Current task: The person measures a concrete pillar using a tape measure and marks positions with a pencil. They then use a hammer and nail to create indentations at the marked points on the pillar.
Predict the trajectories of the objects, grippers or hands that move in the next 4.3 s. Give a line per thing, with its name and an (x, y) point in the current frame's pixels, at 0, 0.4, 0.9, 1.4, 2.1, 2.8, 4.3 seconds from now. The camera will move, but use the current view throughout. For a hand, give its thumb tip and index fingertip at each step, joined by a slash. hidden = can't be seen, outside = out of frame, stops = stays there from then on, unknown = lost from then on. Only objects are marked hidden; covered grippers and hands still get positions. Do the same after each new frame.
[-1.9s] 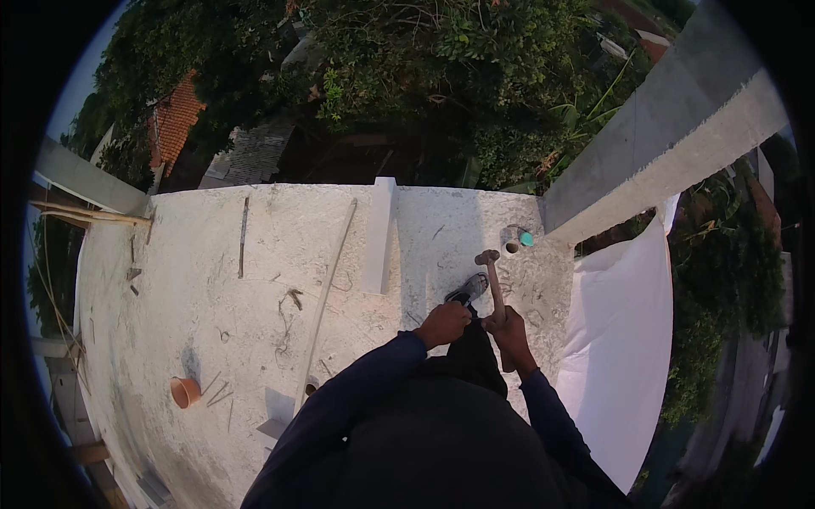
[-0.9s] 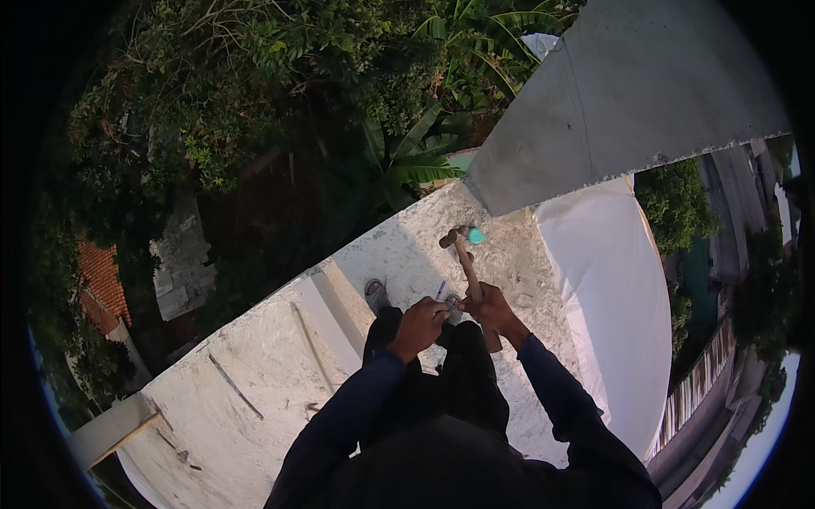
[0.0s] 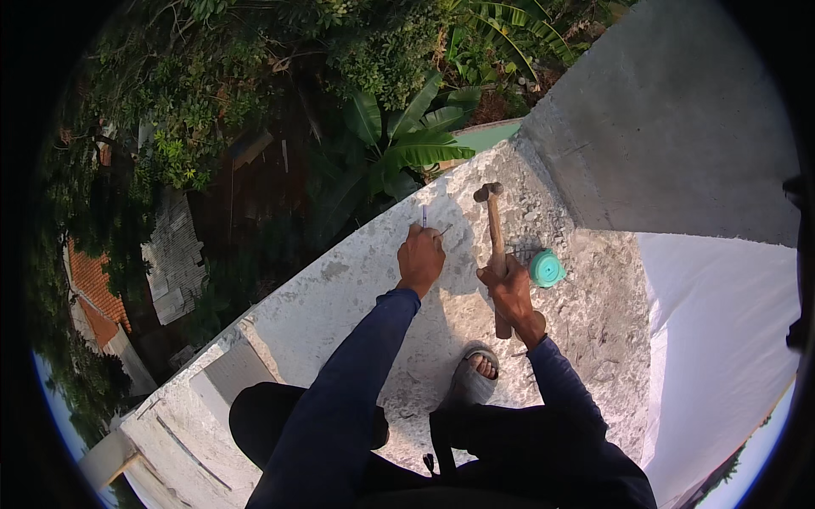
wooden-handled hammer: (498, 252) (484, 256) (483, 267) (483, 269) (474, 261) (478, 263) (480, 270)
purple and white pencil: (424, 225) (419, 219) (424, 217) (413, 212) (415, 211) (416, 211) (421, 219)
right hand: (481, 272)/(492, 271) (466, 277)/(478, 278) (466, 285)/(477, 285) (469, 287)/(481, 287) (469, 282)/(485, 256) (467, 286)/(485, 261) (476, 289)/(491, 267)

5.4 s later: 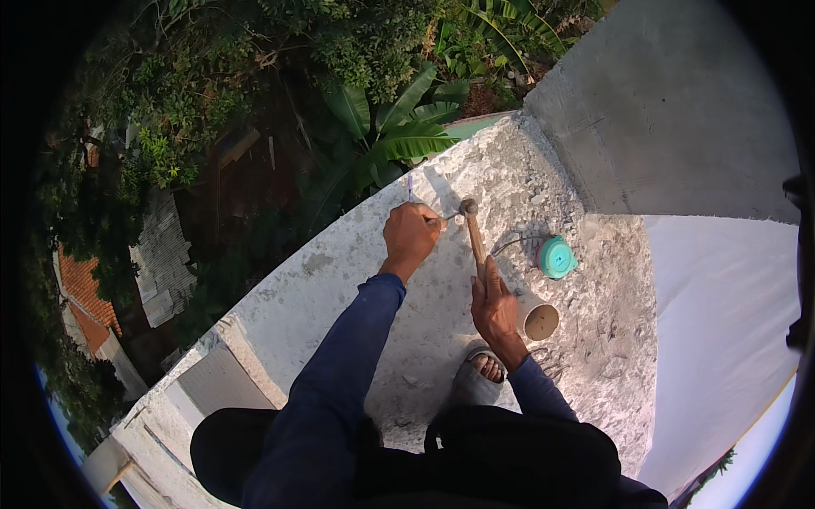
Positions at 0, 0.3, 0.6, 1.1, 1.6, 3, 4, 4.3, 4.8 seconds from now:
wooden-handled hammer: (480, 258) (482, 262) (500, 262) (496, 263) (503, 275) (551, 312) (554, 270) (567, 245) (575, 201)
metal nail: (446, 218) (446, 216) (441, 218) (441, 218) (477, 279) (544, 129) (573, 133) stops
purple and white pencil: (410, 200) (409, 200) (409, 199) (412, 202) (471, 253) (480, 269) stops
left hand: (441, 222)/(431, 219) (442, 220)/(434, 219) (442, 222)/(432, 221) (436, 224)/(433, 221) (458, 277)/(465, 273) (551, 127)/(545, 122) (573, 136)/(569, 137) stops
right hand: (476, 281)/(494, 252) (478, 283)/(497, 257) (489, 285)/(512, 257) (483, 282)/(503, 260) (492, 296)/(507, 274) (549, 342)/(564, 307) (561, 294)/(572, 263) (572, 275)/(576, 235) (591, 239)/(574, 197)

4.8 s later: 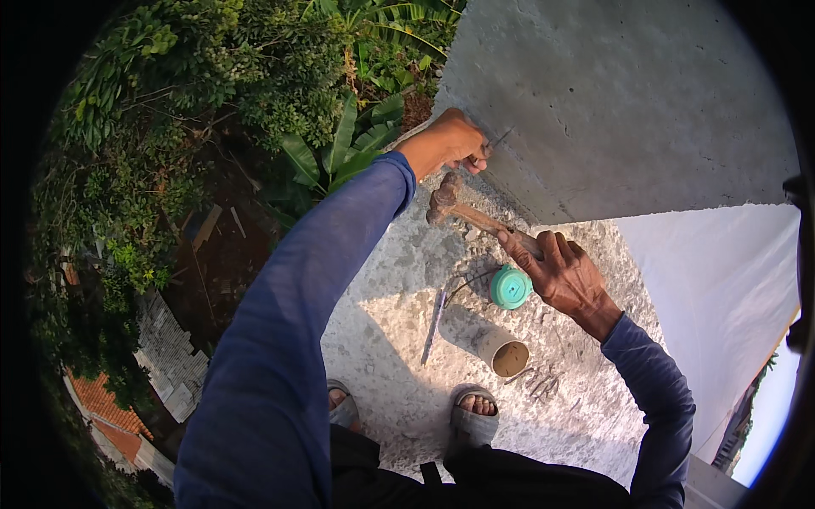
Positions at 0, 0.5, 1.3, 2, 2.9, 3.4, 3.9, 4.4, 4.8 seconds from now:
wooden-handled hammer: (506, 233) (502, 239) (516, 214) (506, 231) (519, 219) (512, 226) (510, 236) (509, 235) (523, 214)
right hand: (537, 263)/(500, 234) (531, 264)/(497, 241) (544, 249)/(506, 221) (539, 250)/(502, 227) (545, 252)/(511, 228) (551, 242)/(511, 218) (548, 248)/(507, 229) (547, 249)/(505, 231) (556, 245)/(514, 220)

